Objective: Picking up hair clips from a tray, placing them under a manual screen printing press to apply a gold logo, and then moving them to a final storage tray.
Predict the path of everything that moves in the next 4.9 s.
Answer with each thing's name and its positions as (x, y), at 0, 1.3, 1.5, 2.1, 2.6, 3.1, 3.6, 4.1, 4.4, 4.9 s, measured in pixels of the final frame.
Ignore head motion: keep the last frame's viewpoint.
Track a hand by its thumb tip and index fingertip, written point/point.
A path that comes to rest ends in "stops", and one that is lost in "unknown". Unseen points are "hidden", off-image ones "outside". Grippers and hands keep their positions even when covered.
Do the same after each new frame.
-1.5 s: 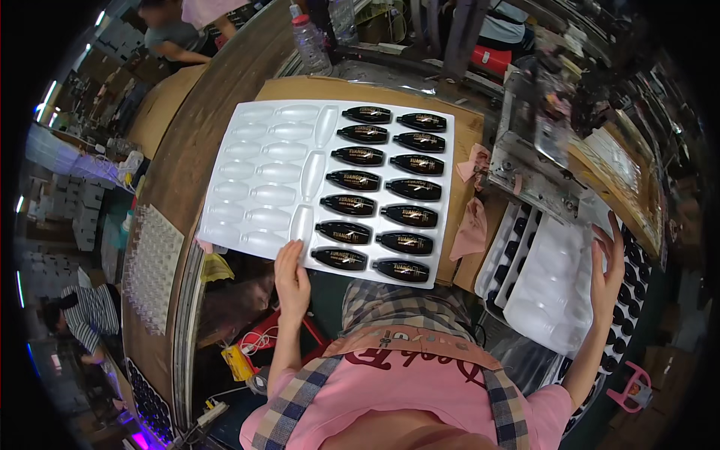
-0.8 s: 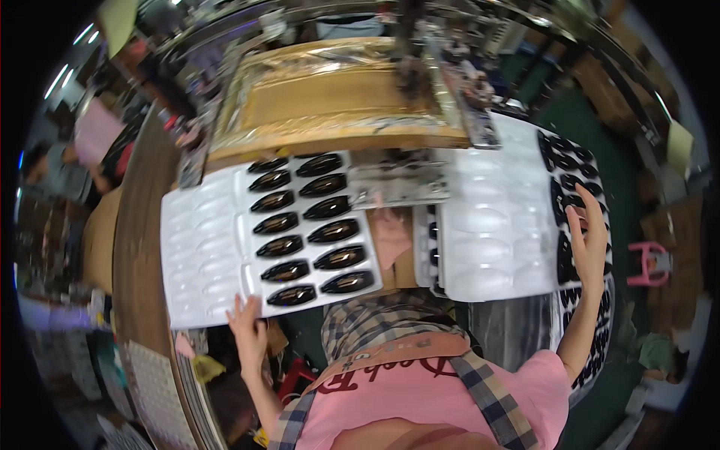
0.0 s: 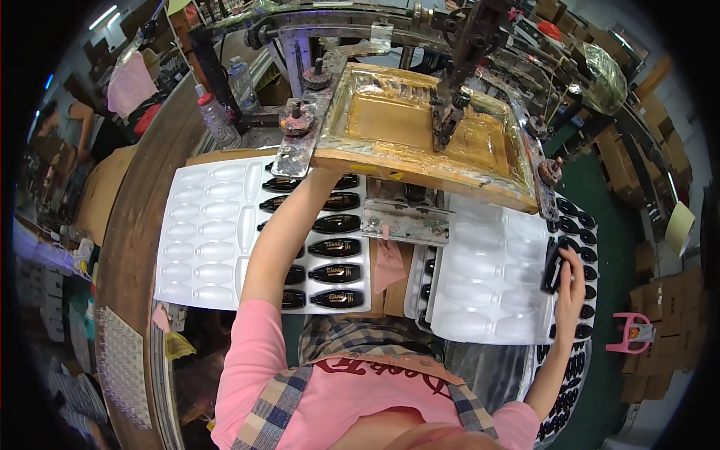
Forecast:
glossy black oval piece: (552, 270) hidden hidden hidden (277, 172) (241, 219) stops
glossy black oval piece: hidden hidden (553, 212) (507, 214) hidden hidden hidden hidden hidden hidden
glossy black oval piece: hidden (551, 262) (551, 262) (551, 262) (551, 262) (549, 251) (554, 254) (553, 254) (553, 252) (561, 248)
left hand: (386, 126)/(388, 119) (250, 197)/(241, 194) (250, 197)/(239, 193) (390, 136)/(390, 127) (241, 167)/(242, 161) (227, 236)/(224, 238) (232, 238)/(227, 237) (237, 241)/(232, 236) (240, 250)/(239, 244) (249, 240)/(245, 239)
right hand: (562, 268)/(570, 248) (566, 221)/(571, 202) (546, 216)/(561, 206) (508, 209)/(506, 198) (416, 204)/(428, 181) (543, 251)/(555, 237) (553, 264)/(565, 247) (553, 262)/(564, 247) (554, 262)/(564, 247) (556, 256)/(571, 241)

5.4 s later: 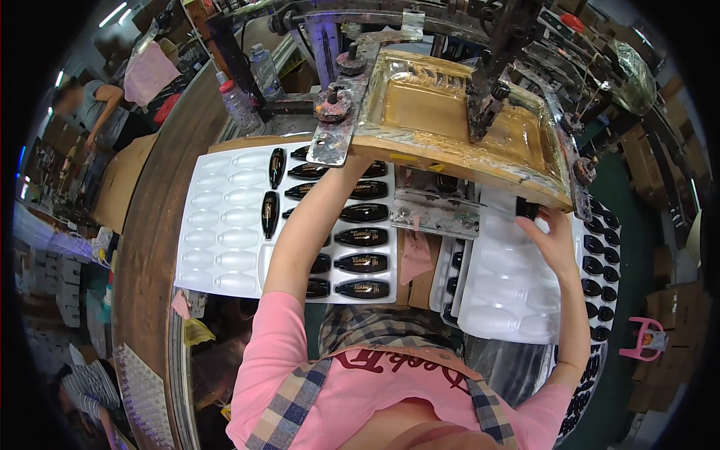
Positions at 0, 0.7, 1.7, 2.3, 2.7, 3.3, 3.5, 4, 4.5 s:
glossy black oval piece: (526, 208) hidden hidden hidden hidden (250, 156) stops
glossy black oval piece: hidden hidden (579, 330) (579, 296) (543, 224) hidden hidden hidden hidden
glossy black oval piece: hidden hidden (585, 310) hidden hidden hidden hidden (591, 311) (509, 196)
left hand: (422, 125)/(424, 122) (250, 281)/(245, 277) (341, 185)/(344, 177) (407, 114)/(408, 102) (352, 105)/(354, 92) (226, 152)/(224, 149) (226, 154)/(226, 153) (293, 139)/(293, 126) (414, 114)/(417, 107)
right hand: (520, 225)/(528, 198) (499, 212)/(511, 187) (576, 325)/(592, 325) (571, 299)/(586, 287) (533, 243)/(549, 212) (492, 219)/(508, 187) (568, 257)/(587, 237) (588, 302)/(594, 300) (487, 199)/(496, 177)

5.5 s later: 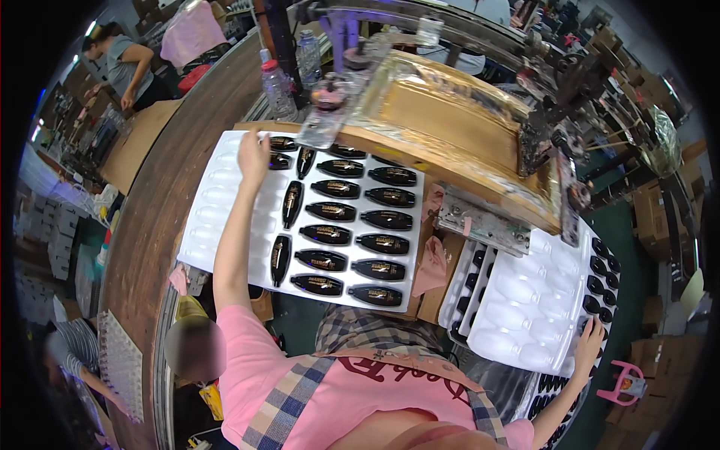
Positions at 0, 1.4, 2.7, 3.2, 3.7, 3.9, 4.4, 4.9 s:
glossy black oval piece: (587, 325) hidden (248, 195) (259, 202) stops
glossy black oval piece: (591, 304) (591, 301) hidden hidden hidden hidden (245, 222) (252, 224)
glossy black oval piece: (595, 285) (595, 285) hidden (599, 282) (536, 228) hidden hidden hidden
left hand: (270, 138)/(262, 130) (249, 168)/(239, 177) (225, 180)/(226, 178) (270, 165)/(269, 159) (463, 137)/(466, 128) (399, 119)/(405, 114) (222, 208)/(223, 208) (247, 191)/(239, 194)
right hand: (590, 319)/(598, 314) (588, 294)/(602, 296) (574, 253)/(583, 245) (597, 277)/(606, 276) (526, 233)/(540, 206) (479, 213)/(495, 185) (589, 249)/(594, 246) (598, 258)/(605, 253)

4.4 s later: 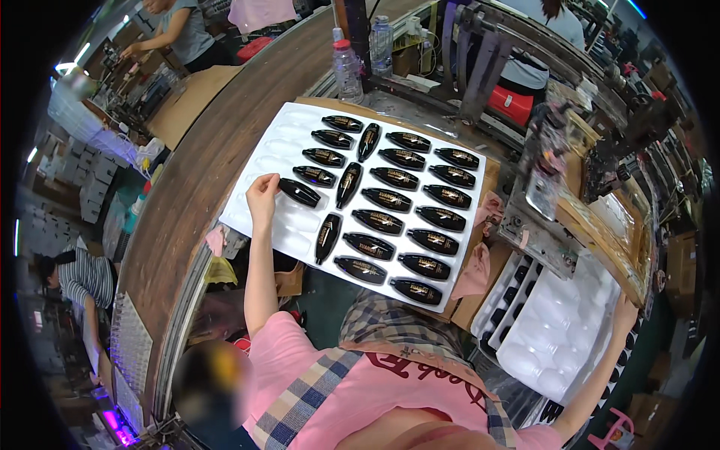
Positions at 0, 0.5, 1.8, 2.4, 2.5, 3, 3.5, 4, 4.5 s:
glossy black oval piece: (629, 306) (631, 306) hidden hidden hidden hidden (287, 224) (289, 237) (290, 238)
left hand: (277, 175)/(278, 175) (306, 163)/(298, 164) (271, 198)/(273, 203) (374, 159)/(373, 152) (470, 167)/(470, 156) (499, 128)/(505, 122) (262, 210)/(261, 200) (262, 227)/(260, 222) (410, 186)/(415, 176)
right hand: (621, 289)/(627, 288) (628, 300)/(634, 297) (627, 276)/(637, 271) (629, 286)/(638, 283) (613, 286)/(625, 277) (548, 236)/(558, 225) (587, 278)/(600, 260) (615, 325)/(628, 309) (602, 388)/(613, 392)

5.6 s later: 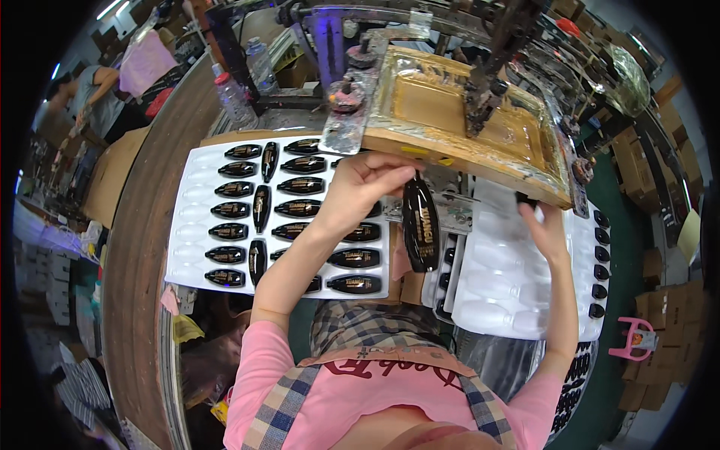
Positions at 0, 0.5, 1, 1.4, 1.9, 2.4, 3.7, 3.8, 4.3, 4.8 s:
glossy black oval piece: (421, 223) (397, 241) (398, 248) (396, 249) (288, 214) (208, 157) stops
glossy black oval piece: (526, 200) hidden hidden hidden hidden hidden (327, 140) (281, 151) (196, 174) (208, 175)
glossy black oval piece: (600, 291) (600, 291) (600, 291) (600, 291) (600, 291) (600, 291) (600, 291) (600, 291) (601, 274) (606, 291)
left hand: (406, 172)/(413, 164) (381, 188)/(394, 181) (387, 202)/(397, 195) (385, 205)/(394, 200) (275, 187)/(280, 178) (187, 156)/(188, 155) (311, 110)/(315, 116) (262, 122)/(266, 132) (180, 163)/(181, 181) (194, 149)/(188, 155)
right hand: (521, 208)/(530, 184) (437, 194)/(448, 156) (583, 262)/(606, 249) (592, 308)/(603, 305) (602, 310)/(607, 305) (606, 304)/(613, 299) (440, 190)/(450, 164) (445, 201)/(456, 173) (596, 277)/(609, 274) (606, 289)/(611, 283)

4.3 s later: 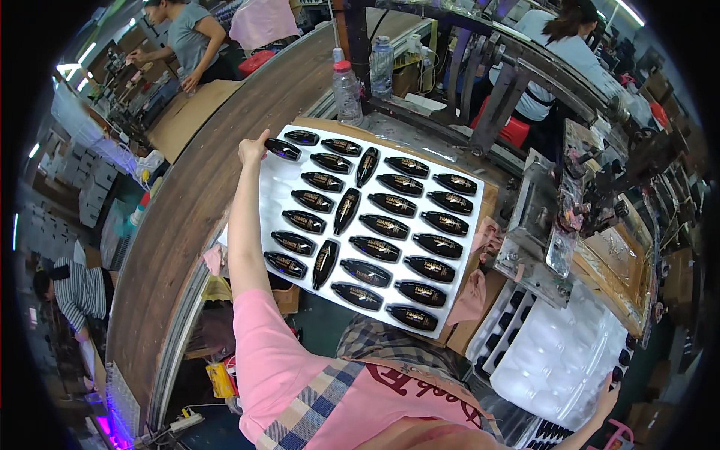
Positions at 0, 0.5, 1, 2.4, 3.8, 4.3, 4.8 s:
glossy black oval piece: (282, 148) (296, 155) stops
glossy black oval piece: (616, 375) (614, 391) (583, 293) hidden (271, 186) (271, 193) (271, 193)
glossy black oval piece: (624, 358) (624, 358) (624, 358) (624, 361) hidden hidden (411, 186)
glossy black oval piece: (630, 342) (630, 342) (630, 342) (630, 342) (629, 352) (608, 314) (535, 249)
left hand: (269, 131)/(264, 148) (288, 124)/(280, 126) (531, 195)/(535, 184) (362, 141)/(364, 128) (255, 171)/(250, 178) (508, 206)/(516, 196) (400, 144)/(400, 142)
right hand: (611, 376)/(622, 377) (615, 389)/(621, 386) (572, 299)/(586, 281) (620, 367)/(627, 363) (626, 348)/(635, 351) (599, 322)/(614, 309) (529, 263)/(538, 255)

